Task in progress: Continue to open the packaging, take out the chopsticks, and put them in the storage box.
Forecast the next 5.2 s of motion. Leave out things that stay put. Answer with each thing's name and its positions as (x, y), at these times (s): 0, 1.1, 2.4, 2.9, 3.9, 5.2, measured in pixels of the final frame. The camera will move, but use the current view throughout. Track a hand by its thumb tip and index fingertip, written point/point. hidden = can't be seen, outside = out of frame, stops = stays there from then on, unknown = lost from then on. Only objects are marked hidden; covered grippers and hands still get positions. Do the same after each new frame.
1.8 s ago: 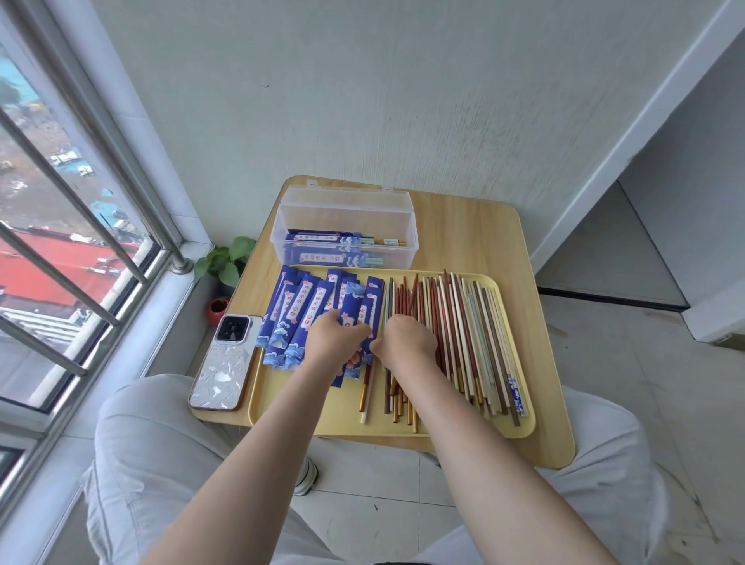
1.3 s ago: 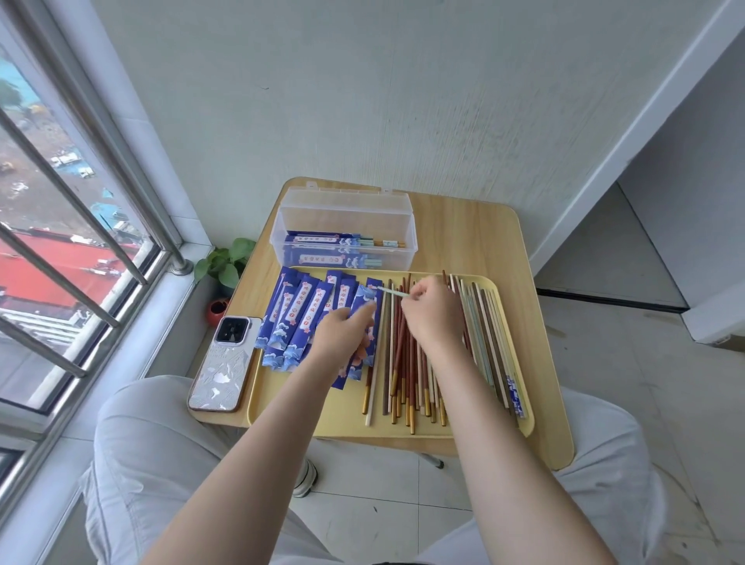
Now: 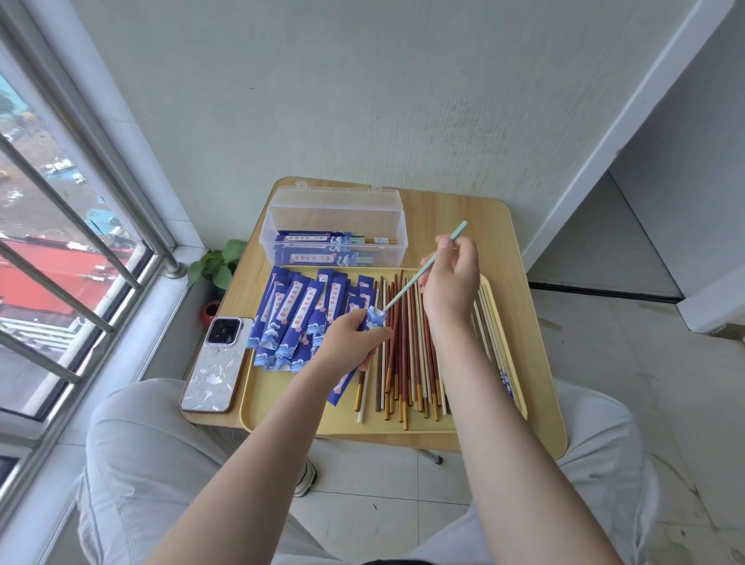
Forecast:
blue paper chopstick sleeve: (354, 359) (386, 359) (365, 352) (357, 333) (330, 225) (313, 237)
pale green chopstick: (423, 269) (412, 303) (389, 290) (381, 284) (373, 215) hidden
pale green chopstick: hidden hidden (420, 253) (387, 250) (373, 211) hidden
left hand: (389, 329)/(378, 334) (416, 324)/(413, 321) (394, 320)/(385, 325) (385, 304)/(373, 311) (351, 224)/(325, 192) (310, 305)/(310, 301)
right hand: (448, 241)/(436, 243) (472, 339)/(480, 331) (423, 246)/(410, 257) (397, 234)/(412, 202) (394, 209)/(389, 206) (316, 332)/(339, 335)

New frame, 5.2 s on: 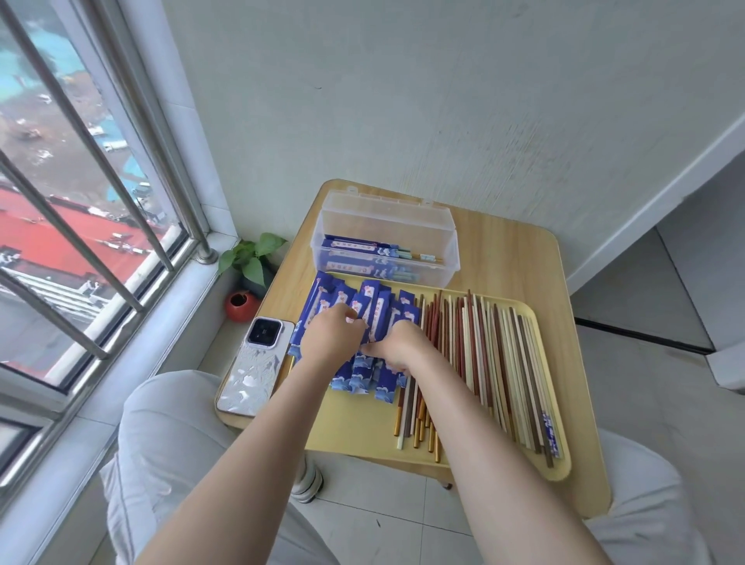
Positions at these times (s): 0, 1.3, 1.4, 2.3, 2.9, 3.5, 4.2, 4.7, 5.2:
blue paper chopstick sleeve: (377, 326) (454, 324) (451, 320) (425, 380) (425, 388) (427, 378) (410, 376) (418, 373) (416, 386)
light bamboo chopstick: hidden hidden hidden hidden hidden (482, 334) (511, 272) (471, 284) (438, 323)
left hand: (355, 318)/(353, 312) (462, 331)/(459, 356) (461, 318)/(462, 353) (435, 346)/(457, 362) (439, 354)/(450, 368) (434, 325)/(453, 355) (417, 328)/(430, 361) (425, 327)/(440, 356) (442, 337)/(439, 347)
right hand: (358, 346)/(380, 352) (472, 313)/(462, 311) (467, 311)/(456, 312) (477, 361)/(490, 345) (470, 366)/(482, 360) (481, 337)/(479, 315) (522, 261)/(502, 274) (461, 290)/(454, 305) (486, 360)/(491, 366)

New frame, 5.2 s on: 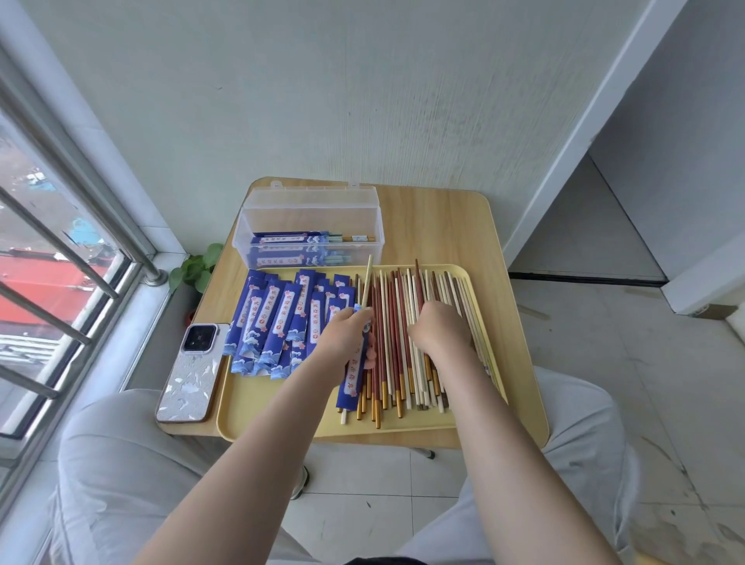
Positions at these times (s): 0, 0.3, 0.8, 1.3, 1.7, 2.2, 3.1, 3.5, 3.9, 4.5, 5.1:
blue paper chopstick sleeve: (354, 361) (360, 367) (361, 347) (345, 335) (336, 355) (330, 370) (330, 334) (311, 282) (275, 249) (277, 251) (288, 246)
light bamboo chopstick: (365, 297) (372, 306) (366, 281) (335, 273) (338, 287) (363, 299) (356, 281) (349, 240) (347, 229) (335, 244) hidden
light bamboo chopstick: hidden hidden (391, 305) (362, 290) (425, 267) (404, 257) (360, 283) (353, 243) (349, 235) (335, 248) hidden
left hand: (370, 310)/(372, 321) (377, 322)/(380, 327) (369, 300)/(383, 305) (345, 290)/(358, 288) (353, 305)/(353, 314) (366, 325)/(356, 332) (356, 308)/(346, 285) (333, 266)/(331, 242) (346, 244)/(334, 200) (322, 245)/(301, 235) (292, 308)/(282, 310)
right hand: (420, 325)/(424, 329) (415, 335)/(418, 333) (391, 310)/(391, 309) (413, 286)/(409, 285) (431, 261)/(415, 269) (414, 244)/(397, 257) (388, 239)/(392, 225) (377, 215)/(372, 215) (381, 220)/(381, 220) (374, 213)/(373, 215) (310, 346)/(337, 306)

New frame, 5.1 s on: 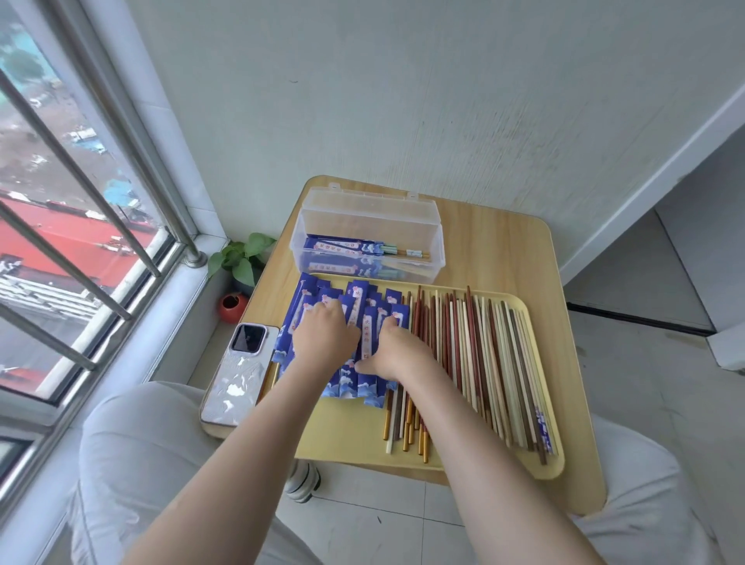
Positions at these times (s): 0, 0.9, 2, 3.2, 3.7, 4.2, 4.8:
blue paper chopstick sleeve: (367, 340) (401, 327) (421, 341) (400, 334) (391, 363) (398, 365) (389, 393)
light bamboo chopstick: hidden hidden hidden (424, 315) (505, 319) (518, 318) (497, 317)
left hand: (344, 321)/(335, 322) (393, 301)/(401, 311) (430, 348)/(422, 336) (414, 313)/(417, 312) (404, 326)/(422, 345) (418, 334)/(406, 373) (441, 378)/(422, 380)
right hand: (359, 364)/(388, 323) (402, 339)/(414, 349) (475, 354)/(478, 357) (474, 328)/(469, 324) (516, 314)/(491, 315) (540, 311)/(514, 315) (506, 308)/(481, 318)

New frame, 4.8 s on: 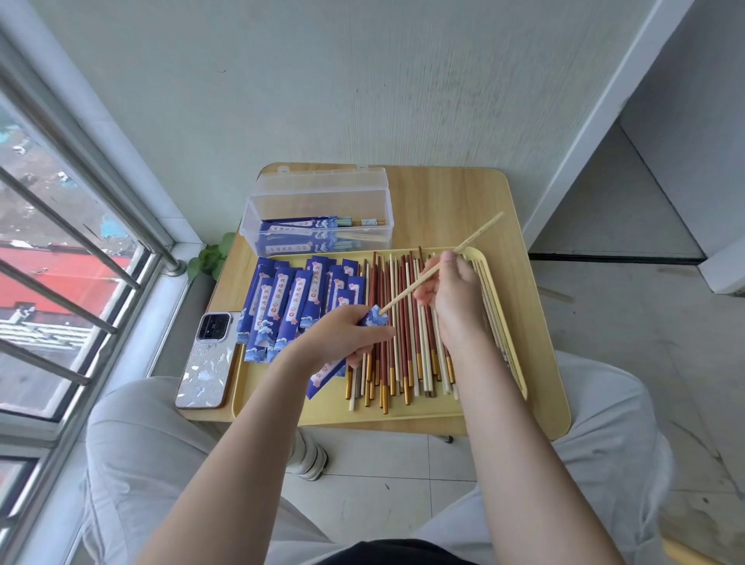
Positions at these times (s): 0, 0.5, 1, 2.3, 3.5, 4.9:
blue paper chopstick sleeve: (346, 353) (349, 352) (374, 361) (386, 345) (379, 363) (381, 365)
light bamboo chopstick: (440, 264) (402, 291) (390, 299) (379, 275) (393, 298) (393, 298)
light bamboo chopstick: hidden hidden hidden (406, 309) (427, 315) hidden
left hand: (393, 331)/(377, 337) (395, 322)/(382, 332) (393, 310)/(399, 322) (385, 287)/(402, 298) (394, 310)/(402, 321) (394, 311)/(405, 321)
right hand: (446, 254)/(425, 268) (413, 267)/(424, 245) (432, 325)/(436, 315) (408, 312)/(399, 307) (430, 326)/(436, 326) (415, 324)/(425, 324)

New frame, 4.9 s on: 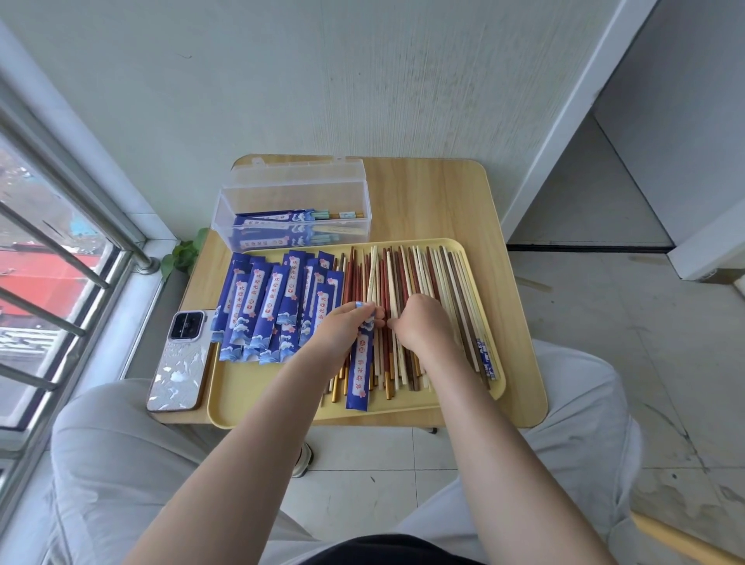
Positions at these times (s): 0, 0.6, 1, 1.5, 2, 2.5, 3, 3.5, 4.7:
blue paper chopstick sleeve: (361, 359) (361, 327) (355, 321) (323, 349) (333, 367) (334, 365) (333, 367) (333, 330) (267, 226)
light bamboo chopstick: (371, 291) (346, 256) (324, 251) (355, 279) (379, 306) (378, 313) (379, 306) (373, 287) (319, 213)
light bamboo chopstick: hidden (370, 300) (360, 272) (434, 261) (426, 266) (426, 270) (405, 281) (376, 292) (320, 218)
left hand: (373, 305)/(385, 314) (353, 269)/(371, 278) (337, 266)/(353, 268) (354, 291)/(358, 313) (368, 289)/(366, 351) (370, 292)/(365, 352) (383, 314)/(376, 326) (380, 307)/(367, 310) (301, 251)/(284, 218)
right hand: (395, 317)/(405, 316) (374, 300)/(368, 310) (393, 277)/(388, 266) (448, 245)/(429, 259) (435, 253)/(418, 266) (439, 252)/(421, 266) (410, 262)/(446, 236) (408, 255)/(401, 251) (350, 192)/(351, 177)

